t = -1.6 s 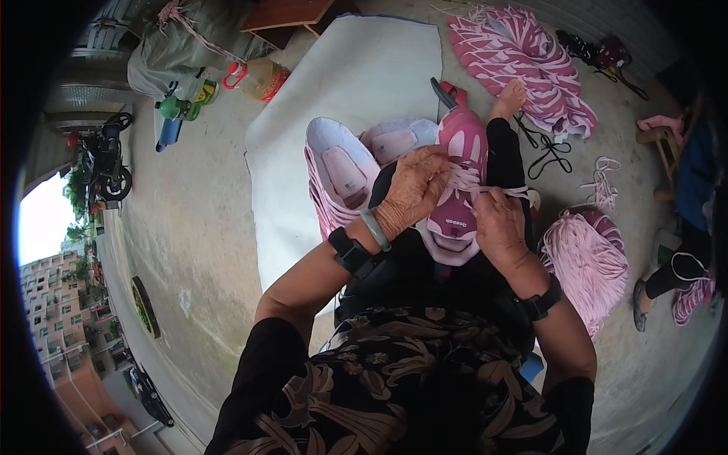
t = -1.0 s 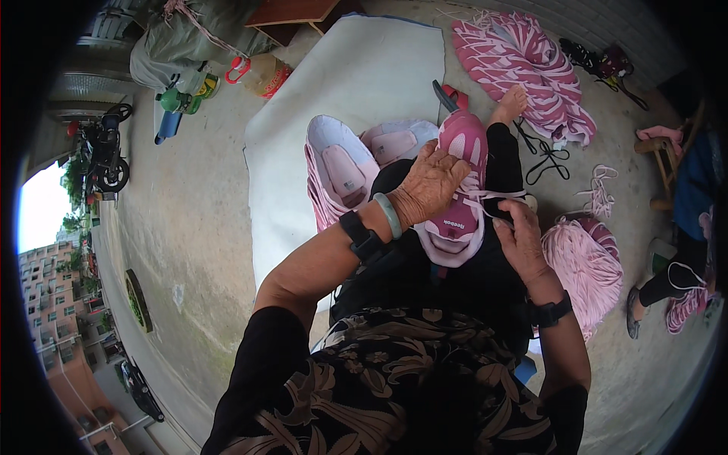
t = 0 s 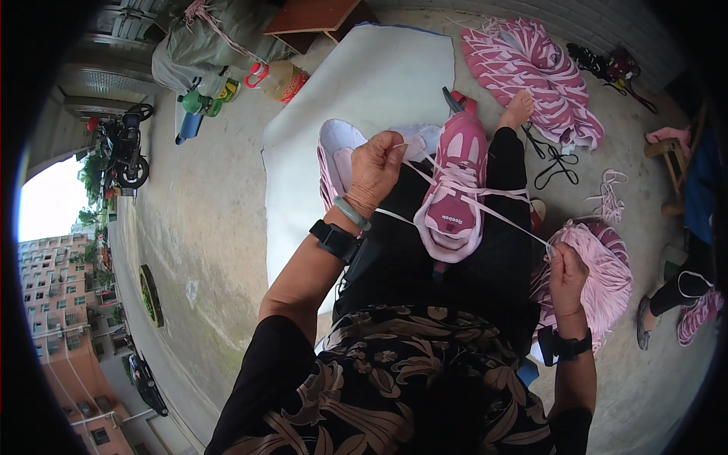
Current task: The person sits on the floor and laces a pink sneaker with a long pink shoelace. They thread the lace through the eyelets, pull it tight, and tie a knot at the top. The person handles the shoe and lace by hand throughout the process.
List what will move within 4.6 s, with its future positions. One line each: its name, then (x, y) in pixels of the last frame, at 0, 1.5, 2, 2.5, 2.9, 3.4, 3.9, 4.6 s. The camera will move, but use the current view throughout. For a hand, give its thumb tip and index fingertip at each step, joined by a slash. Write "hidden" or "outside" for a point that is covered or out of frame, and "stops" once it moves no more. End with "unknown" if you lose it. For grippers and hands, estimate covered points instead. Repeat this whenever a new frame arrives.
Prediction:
pink sneaker upper: (456, 188) (455, 187) (462, 183) (459, 170) (462, 167) (454, 184) (456, 187) (458, 189)
long pink shoelace: (457, 183) (456, 184) (469, 187) (474, 185) (475, 184) (455, 181) (457, 185) (459, 186)
left hand: (399, 153)/(402, 144) (424, 162)/(427, 167) (453, 192)/(459, 186) (460, 195)/(462, 188) (465, 194)/(466, 185) (354, 184)/(353, 179) (331, 195)/(334, 182) (385, 214)/(396, 209)
right hand: (555, 250)/(557, 249) (613, 280)/(616, 278) (527, 253)/(539, 232) (476, 213)/(484, 186) (483, 208)/(478, 182) (480, 214)/(499, 197) (487, 204)/(487, 184) (486, 200)/(486, 189)

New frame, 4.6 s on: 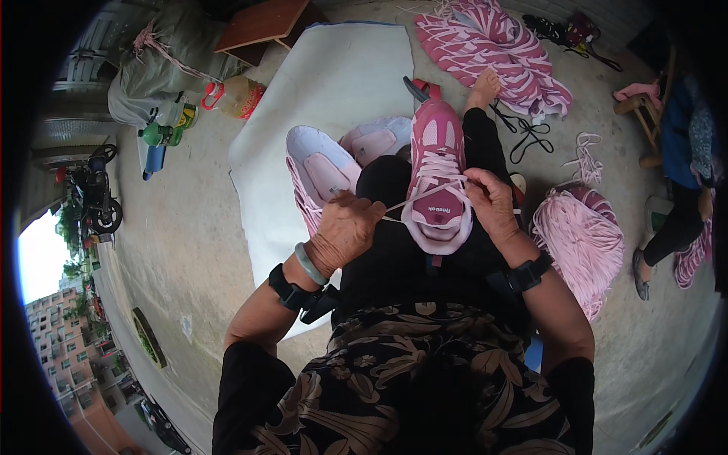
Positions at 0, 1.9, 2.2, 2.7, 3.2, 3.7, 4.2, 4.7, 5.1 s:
left hand: (368, 218)/(379, 211) (417, 191)/(419, 182) (420, 195)/(424, 183) (421, 202)/(427, 184) (416, 200)/(427, 186) (421, 196)/(428, 183) (430, 192)/(429, 179) (426, 184)/(426, 178) (428, 195)/(429, 184)

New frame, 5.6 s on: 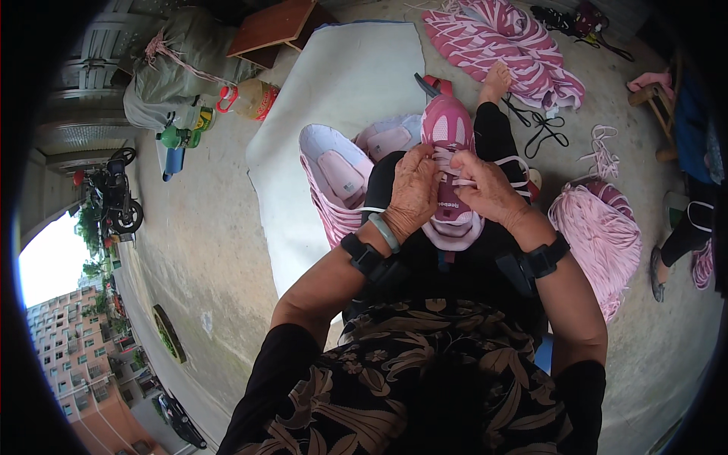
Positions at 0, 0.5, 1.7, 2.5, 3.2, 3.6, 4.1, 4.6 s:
left hand: (431, 173)/(433, 167) (287, 179)/(281, 171) (310, 202)/(310, 202) (225, 205)/(229, 207) (232, 206)/(232, 216) (220, 207)/(221, 214) (328, 170)/(325, 186) (407, 175)/(410, 182)
right hand: (465, 185)/(458, 167) (501, 157)/(501, 150) (508, 181)/(508, 180) (680, 238)/(680, 231) (471, 208)/(487, 203) (590, 203)/(585, 194) (551, 159)/(553, 173) (478, 176)/(481, 182)

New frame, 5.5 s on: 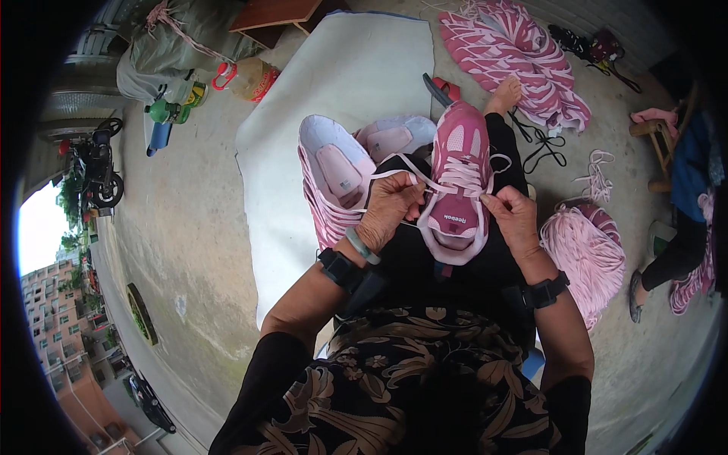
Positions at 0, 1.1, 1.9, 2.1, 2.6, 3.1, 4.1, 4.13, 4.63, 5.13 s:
left hand: (425, 183)/(423, 192) (447, 189)/(436, 187) (438, 207)/(439, 181) (439, 210)/(439, 185) (465, 211)/(471, 199) (469, 205)/(469, 197) (348, 210)/(348, 200) (361, 201)/(361, 192) (420, 173)/(423, 178) (425, 181)/(424, 181)
right hand: (484, 200)/(493, 201) (462, 208)/(457, 187) (455, 202)/(453, 201) (538, 245)/(540, 247) (501, 243)/(516, 211) (487, 213)/(484, 196) (491, 200)/(495, 191) (492, 198)/(496, 190) (499, 196)/(494, 195) (518, 229)/(520, 229)

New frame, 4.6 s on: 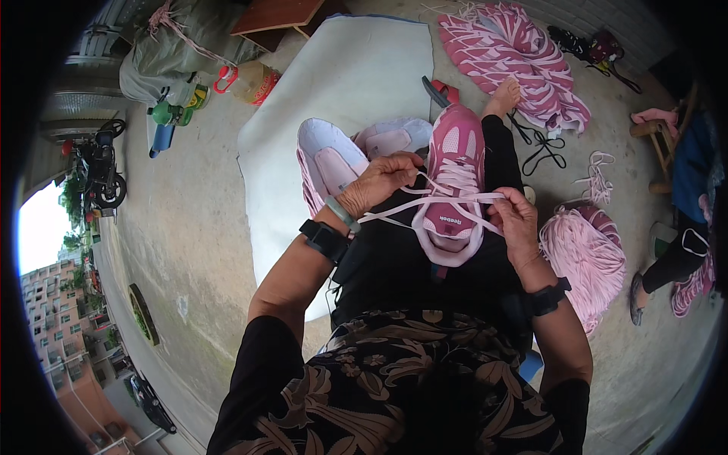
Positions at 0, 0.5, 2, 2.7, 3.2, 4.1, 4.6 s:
long pink shoelace: (454, 188) (455, 188) (455, 187) (452, 184) (449, 183) (460, 185) (471, 185)
left hand: (417, 175)/(420, 179) (421, 182)/(420, 183) (245, 152)/(250, 163) (404, 178)/(407, 194) (396, 183)/(398, 193) (425, 192)/(426, 197) (441, 190)/(440, 194)
right hand: (496, 198)/(491, 197) (514, 231)/(516, 231) (646, 203)/(637, 209) (487, 205)/(483, 201) (478, 203)/(479, 206) (475, 214)/(491, 214) (494, 222)/(503, 204)

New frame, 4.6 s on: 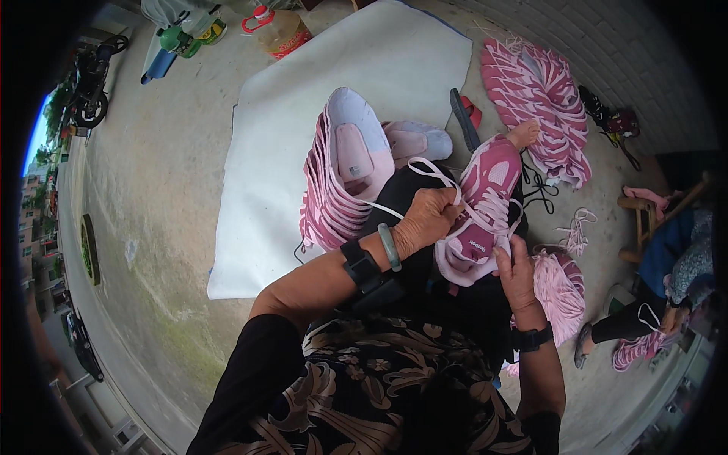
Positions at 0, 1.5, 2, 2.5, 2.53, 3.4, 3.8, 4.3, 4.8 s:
left hand: (462, 207)/(459, 211) (455, 229)/(463, 209) (478, 246)/(490, 229) (481, 246)/(482, 237) (482, 246)/(483, 237) (304, 177)/(301, 177) (311, 169)/(306, 167) (479, 259)/(481, 254) (480, 254)/(480, 247)
right hand: (497, 250)/(508, 236) (478, 238)/(478, 231) (511, 281)/(522, 260) (491, 249)/(493, 233) (491, 248)/(493, 233) (541, 299)/(541, 290) (545, 300)/(545, 292) (521, 253)/(511, 258) (498, 243)/(495, 237)

